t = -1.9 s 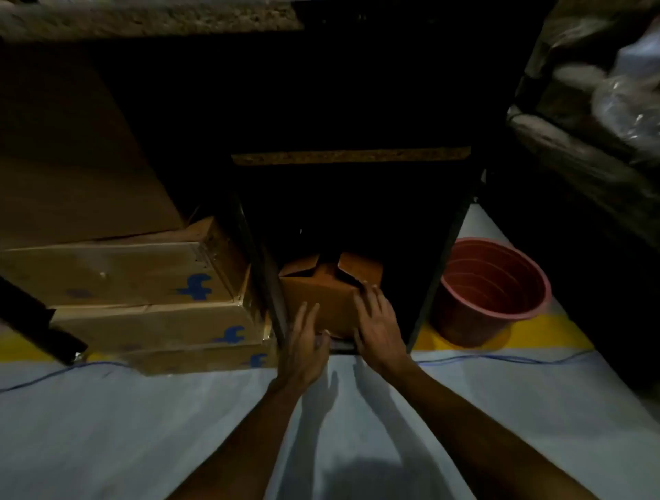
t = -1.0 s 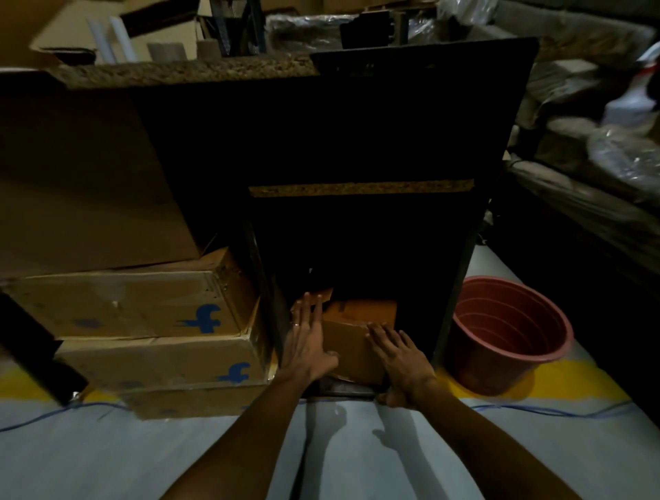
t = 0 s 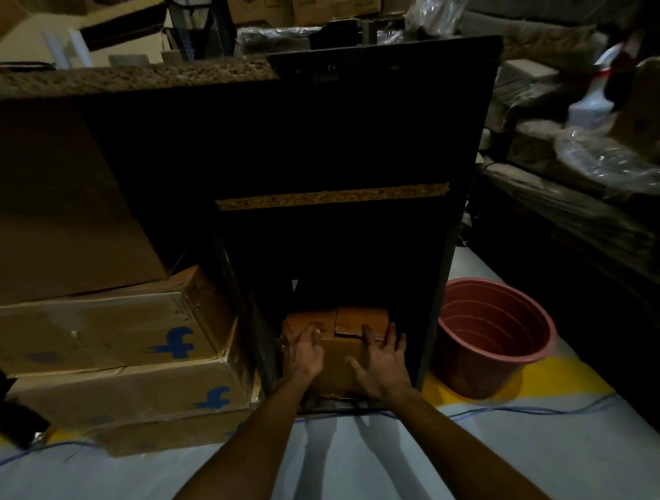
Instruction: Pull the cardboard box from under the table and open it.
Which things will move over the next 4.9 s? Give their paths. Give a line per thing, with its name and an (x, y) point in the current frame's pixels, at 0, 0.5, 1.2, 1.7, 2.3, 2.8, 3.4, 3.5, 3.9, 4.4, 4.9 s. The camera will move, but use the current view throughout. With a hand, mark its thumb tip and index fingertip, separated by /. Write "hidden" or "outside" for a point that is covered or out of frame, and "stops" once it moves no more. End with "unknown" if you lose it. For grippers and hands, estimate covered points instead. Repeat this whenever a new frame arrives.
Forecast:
brown cardboard box: (337, 348) (339, 354) (345, 384) (350, 418) (351, 447) outside outside outside outside outside outside
left hand: (315, 333)/(322, 327) (322, 350)/(322, 327) (320, 380)/(308, 364) (329, 469)/(309, 426) (345, 463)/(322, 414) outside/(317, 457) outside/(301, 488) outside/(301, 479) outside/(311, 466) outside/(331, 465) outside/(328, 471)
right hand: (348, 361)/(365, 324) (345, 390)/(371, 332) (368, 380)/(384, 363) (382, 471)/(396, 422) (368, 466)/(390, 411) outside/(405, 454) outside/(399, 475) outside/(399, 470) outside/(373, 459) outside/(385, 455) outside/(456, 437)

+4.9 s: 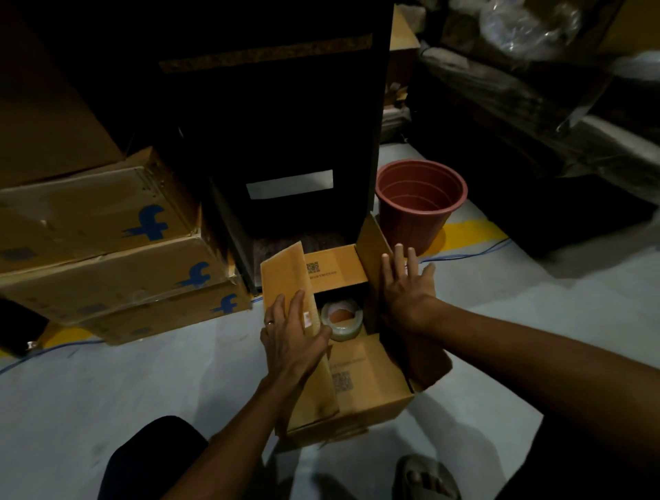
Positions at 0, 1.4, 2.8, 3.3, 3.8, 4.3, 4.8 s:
brown cardboard box: (345, 340) (329, 339) (329, 333) (325, 344) (325, 348) (331, 353) (333, 362)
left hand: (330, 326)/(299, 290) (263, 338)/(246, 302) (278, 337)/(256, 304) (273, 340)/(253, 307) (275, 340)/(252, 307) (270, 333)/(257, 316) (274, 355)/(258, 331)
right hand: (379, 309)/(386, 250) (365, 296)/(373, 272) (373, 320)/(373, 275) (355, 327)/(370, 280) (353, 344)/(360, 335) (359, 348)/(350, 337) (382, 395)/(385, 405)

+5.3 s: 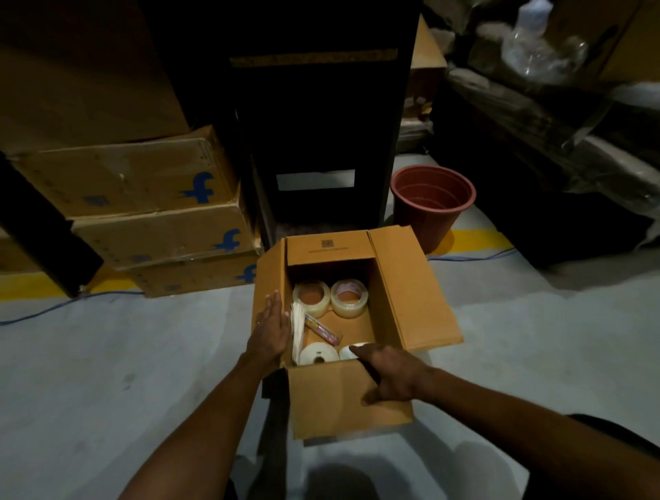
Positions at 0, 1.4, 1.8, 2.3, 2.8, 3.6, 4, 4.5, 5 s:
brown cardboard box: (338, 322) (337, 315) (337, 309) (342, 317) (345, 350) (341, 347) stops
white label roll: (319, 356) (319, 356) (319, 356) (319, 356) (319, 356) (319, 356) (332, 402) stops
yellow-topped label roll: (353, 353) (353, 353) (353, 353) (353, 353) (353, 353) (353, 353) (360, 399) (359, 386) (354, 386)
left hand: (287, 312)/(275, 291) (293, 299)/(273, 281) (289, 298)/(274, 282) (293, 307)/(279, 286) (298, 342)/(275, 318) (336, 391)/(338, 361) (336, 414)/(331, 372) (340, 407)/(322, 381) (334, 401)/(324, 379)
right hand: (365, 404)/(351, 353) (325, 280)/(330, 238) (324, 270)/(325, 226) (328, 280)/(328, 229) (329, 305)/(328, 251) (350, 377)/(349, 364) (367, 406)/(371, 388) (371, 399)/(366, 377) (365, 404)/(352, 361)

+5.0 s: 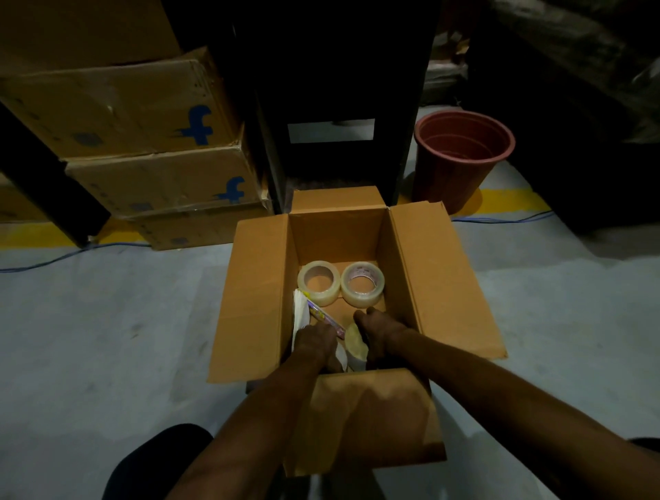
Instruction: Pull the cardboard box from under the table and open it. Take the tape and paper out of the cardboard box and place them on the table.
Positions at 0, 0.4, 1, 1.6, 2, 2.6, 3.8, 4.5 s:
white label roll: (336, 357) (333, 344) (328, 214) hidden hidden outside outside outside
yellow-topped label roll: (362, 345) (362, 324) (407, 172) hidden outside outside outside outside
left hand: (339, 359)/(331, 337) (349, 363)/(325, 327) (380, 240)/(305, 190) unknown
right hand: (373, 364)/(361, 320) (375, 341)/(365, 300) (421, 200)/(417, 126) unknown

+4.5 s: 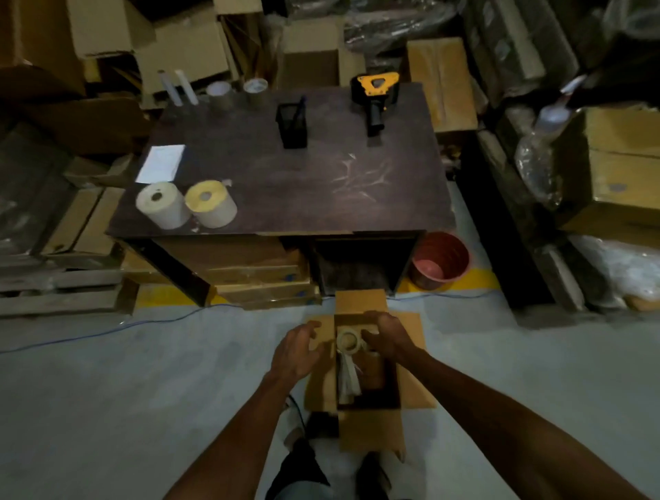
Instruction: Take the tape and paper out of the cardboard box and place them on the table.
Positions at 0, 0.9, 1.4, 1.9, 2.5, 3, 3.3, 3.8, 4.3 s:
clear tape roll with brown core: (349, 340) (349, 340) (351, 339) (350, 339) (351, 336) (346, 318) (341, 290) (290, 224) (258, 197)
clear tape roll with white core: (370, 341) (370, 341) (370, 341) (370, 341) (373, 338) (382, 320) (387, 289) (341, 226) (305, 195)
left hand: (327, 347)/(320, 326) (356, 359)/(351, 341) (357, 350)/(352, 326) (355, 351)/(350, 325) (359, 354)/(346, 323) (366, 341)/(341, 298) (369, 312)/(330, 265) (314, 239)/(278, 197) (276, 217)/(257, 180)
right hand: (363, 337)/(366, 324) (367, 356)/(370, 348) unknown

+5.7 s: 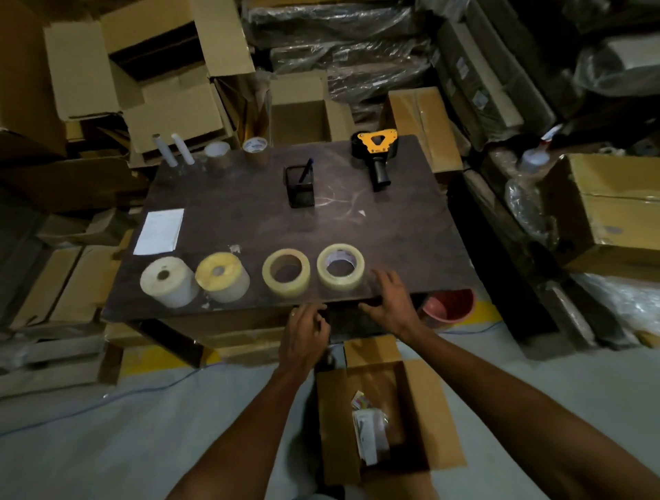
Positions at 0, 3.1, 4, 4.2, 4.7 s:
stack of white paper slips: (371, 435) (388, 419) (429, 377) (437, 354) (431, 297)
left hand: (324, 325)/(328, 315) (382, 422)/(365, 405) (429, 366)/(403, 358) (436, 356)/(441, 356) (429, 295)/(409, 268)
right hand: (363, 310)/(374, 275) (395, 424)/(401, 413) (451, 375)/(448, 354) (460, 357)/(449, 348) (451, 296)/(442, 285)

